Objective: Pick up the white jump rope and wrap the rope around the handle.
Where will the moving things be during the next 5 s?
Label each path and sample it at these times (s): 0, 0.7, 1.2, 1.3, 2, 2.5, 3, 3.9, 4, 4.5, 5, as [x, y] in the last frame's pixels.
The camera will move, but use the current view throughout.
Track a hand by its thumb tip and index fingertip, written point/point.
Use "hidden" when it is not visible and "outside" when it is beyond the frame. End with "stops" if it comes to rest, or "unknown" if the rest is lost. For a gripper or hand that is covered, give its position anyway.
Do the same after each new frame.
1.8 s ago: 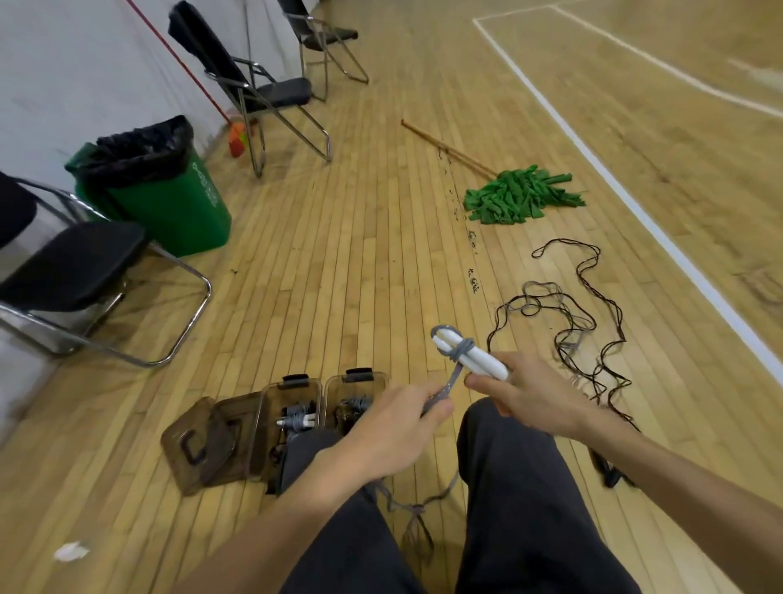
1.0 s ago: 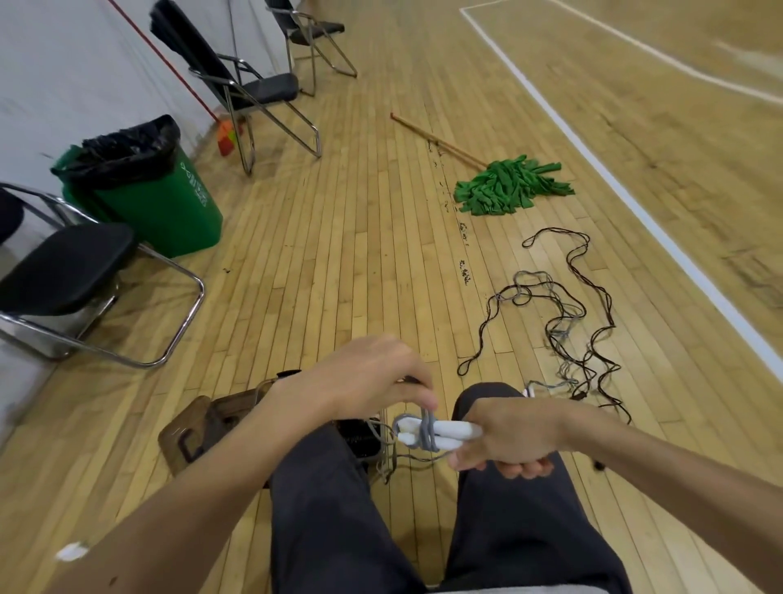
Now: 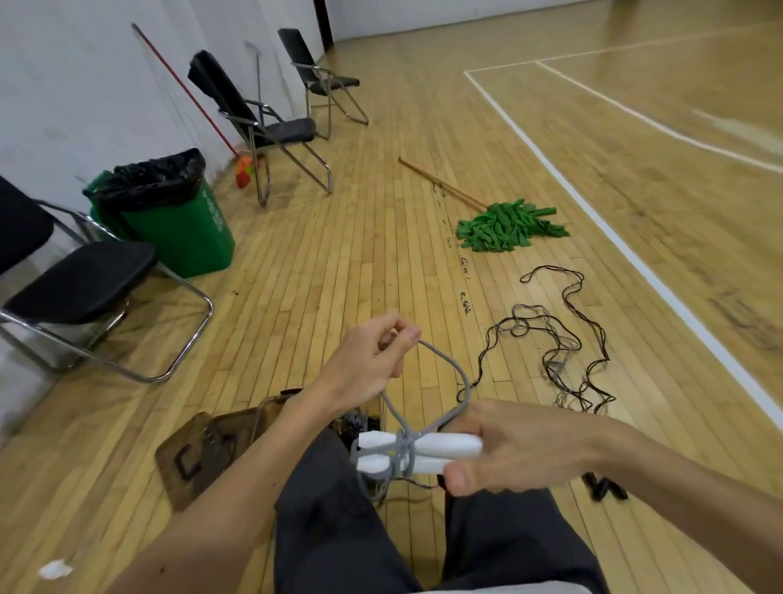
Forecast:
white-handled jump rope with grey cord: [414, 452] [436, 400] [468, 314] [468, 311] [458, 408] [456, 424] [469, 332] [446, 383] [442, 397] [429, 383] [449, 316]
left hand: [417, 328]/[415, 349] [408, 293]/[476, 341] [419, 319]/[471, 354] [452, 342]/[459, 372] [463, 406]/[440, 401] [503, 389]/[485, 404] [488, 343]/[476, 379] [455, 344]/[436, 350] [450, 341]/[443, 351] [454, 314]/[458, 336] [443, 332]/[455, 363]
right hand: [438, 466]/[470, 476] [443, 363]/[465, 437] [462, 337]/[487, 370] [470, 325]/[483, 356] [454, 423]/[489, 439] [480, 404]/[513, 458] [481, 316]/[507, 383] [447, 364]/[491, 408] [440, 378]/[489, 422] [441, 363]/[487, 408] [451, 358]/[477, 365]

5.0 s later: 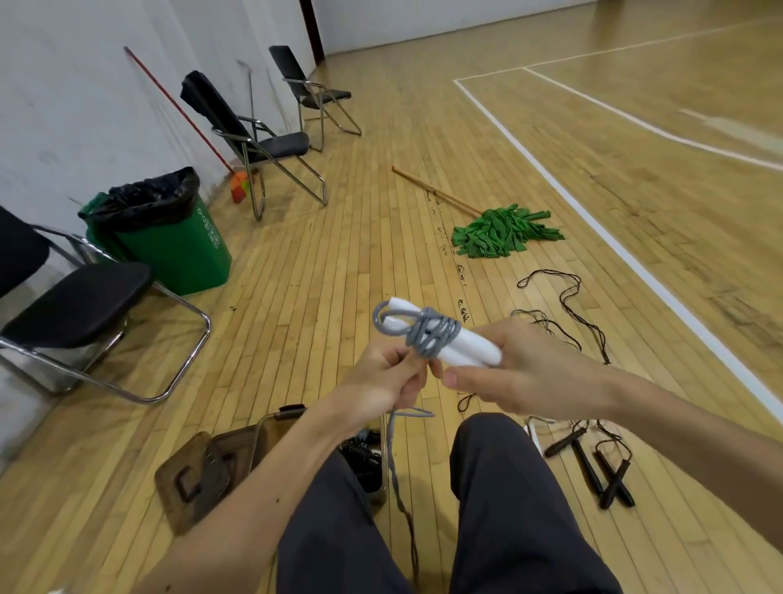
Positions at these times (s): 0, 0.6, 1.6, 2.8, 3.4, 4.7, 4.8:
white-handled jump rope with grey cord: [437, 334] [454, 296] [441, 347] [431, 278] [426, 276] [402, 405] [400, 405]
left hand: [432, 349]/[444, 383] [435, 361]/[450, 391] [424, 293]/[404, 312] [420, 280]/[419, 324] [412, 342]/[415, 368] [421, 349]/[388, 345] [419, 350]/[380, 350]
right hand: [438, 379]/[466, 384] [459, 319]/[468, 312] [457, 366]/[474, 366] [452, 315]/[443, 315] [441, 299]/[445, 293] [432, 413]/[439, 410] [428, 412]/[432, 410]

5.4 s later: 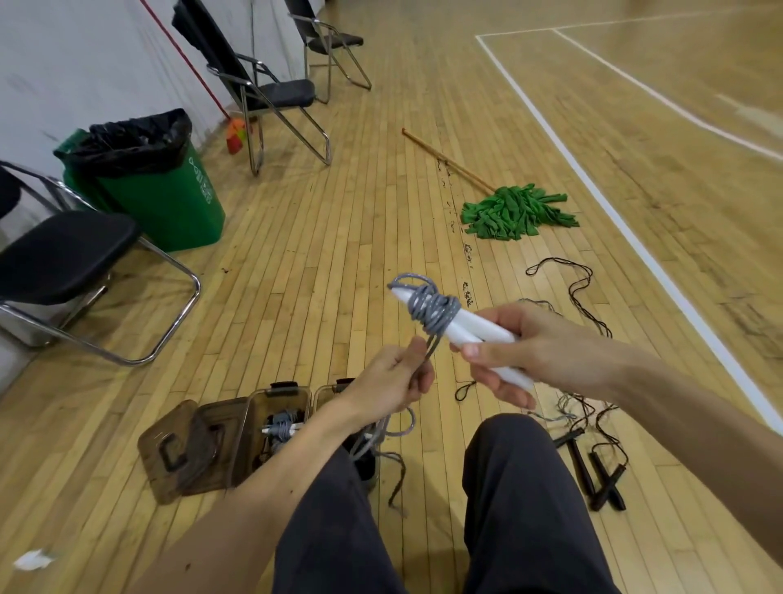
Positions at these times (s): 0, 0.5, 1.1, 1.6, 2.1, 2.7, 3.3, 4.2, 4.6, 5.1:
white-handled jump rope with grey cord: [440, 315] [471, 306] [448, 401] [438, 473] [446, 387] [470, 300] [493, 288] [456, 472] [436, 428] [464, 305]
left hand: [429, 333]/[428, 387] [464, 394]/[456, 419] [441, 381]/[414, 399] [464, 388]/[453, 393] [432, 377]/[437, 385] [457, 356]/[479, 381] [460, 367]/[477, 392] [452, 388]/[447, 387] [450, 367]/[449, 376] [465, 379]/[465, 403]
right hand: [457, 355]/[468, 364] [482, 332]/[490, 331] [472, 419]/[481, 416] [470, 492]/[481, 486] [483, 445]/[476, 440] [488, 345]/[492, 345] [505, 315]/[514, 316] [495, 482]/[507, 482] [475, 491]/[491, 470] [480, 362]/[501, 364]

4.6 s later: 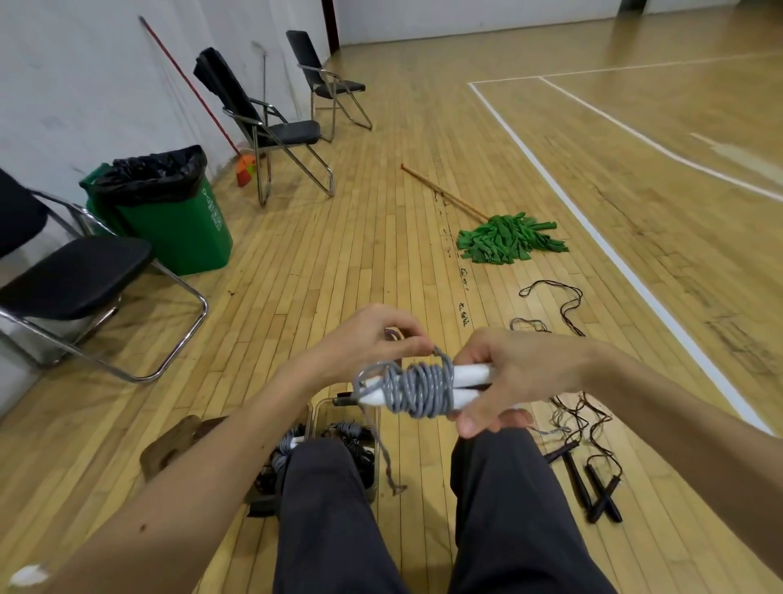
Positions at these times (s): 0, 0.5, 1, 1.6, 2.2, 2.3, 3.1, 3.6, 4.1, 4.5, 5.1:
white-handled jump rope with grey cord: [423, 389] [445, 289] [468, 275] [465, 327] [425, 436] [416, 457] [447, 307] [467, 328] [455, 401] [444, 439] [453, 446]
left hand: [436, 344]/[435, 351] [448, 352]/[448, 372] [446, 360]/[443, 388] [444, 357]/[404, 384] [463, 334]/[429, 334] [459, 340]/[422, 337] [424, 349]/[402, 397] [458, 396]/[446, 421] [460, 383]/[444, 362] [472, 392]/[448, 384] [482, 394]/[415, 399]
right hand: [452, 428]/[468, 419] [458, 332]/[476, 336] [469, 312]/[481, 315] [475, 355]/[489, 358] [444, 460]/[457, 456] [438, 483]/[456, 479] [465, 355]/[462, 358] [483, 351]/[491, 356] [477, 422]/[489, 424] [476, 462]/[490, 464] [499, 475]/[507, 474]

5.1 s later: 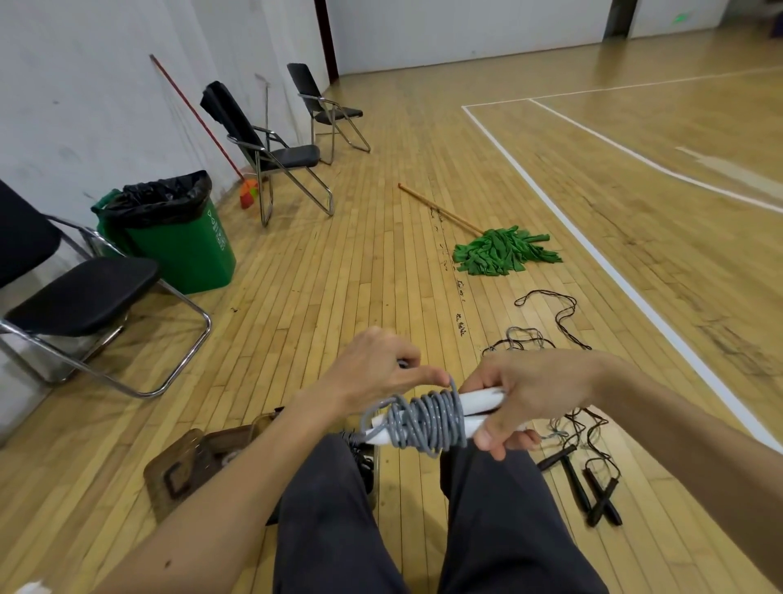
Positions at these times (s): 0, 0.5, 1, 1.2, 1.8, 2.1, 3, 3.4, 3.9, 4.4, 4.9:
white-handled jump rope with grey cord: [431, 419] [447, 327] [460, 306] [458, 326] [438, 400] [423, 427] [434, 326] [447, 302] [466, 317] [436, 385] [420, 439]
left hand: [453, 368]/[400, 385] [417, 318]/[444, 369] [439, 370]/[442, 400] [446, 384]/[433, 407] [427, 397]/[418, 383] [448, 394]/[409, 374] [436, 345]/[428, 385] [438, 356]/[440, 380] [424, 363]/[427, 390] [442, 340]/[437, 340] [443, 361]/[441, 369]
right hand: [470, 441]/[478, 440] [472, 369]/[444, 381] [463, 335]/[467, 344] [465, 351]/[470, 359] [450, 416]/[462, 421] [448, 447]/[463, 449] [455, 357]/[455, 379] [459, 330]/[461, 351] [474, 338]/[483, 351] [443, 402]/[461, 411] [454, 457]/[468, 457]

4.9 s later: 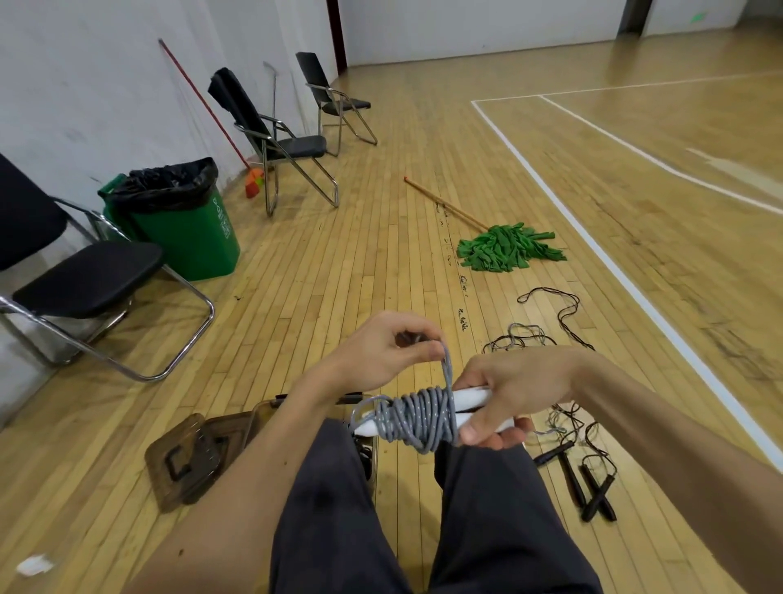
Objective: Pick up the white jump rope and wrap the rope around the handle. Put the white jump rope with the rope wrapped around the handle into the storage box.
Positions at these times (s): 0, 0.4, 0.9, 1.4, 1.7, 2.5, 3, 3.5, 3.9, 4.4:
white-handled jump rope with grey cord: [422, 418] [413, 325] [358, 329] [299, 416] [292, 419] [259, 457] [270, 446] hidden hidden hidden
white-handled jump rope with grey cord: [543, 432] [543, 432] [543, 432] [543, 432] [543, 432] [543, 432] [543, 432] [543, 432] [515, 440] [513, 400]
left hand: [446, 346]/[444, 355] [416, 331]/[421, 346] [372, 354]/[388, 342] [323, 428]/[331, 439] [310, 428]/[312, 445] [265, 478]/[255, 483] [296, 393]/[294, 397] [495, 423]/[492, 426] [510, 453]/[508, 452] [508, 420]/[510, 420]
right hand: [454, 439]/[468, 441] [435, 357]/[430, 371] [383, 353]/[392, 365] [321, 448]/[324, 457] [305, 439]/[322, 433] [272, 483]/[267, 477] [300, 406]/[302, 413] [512, 431]/[508, 430] [513, 457]/[521, 455] [507, 406]/[505, 413]

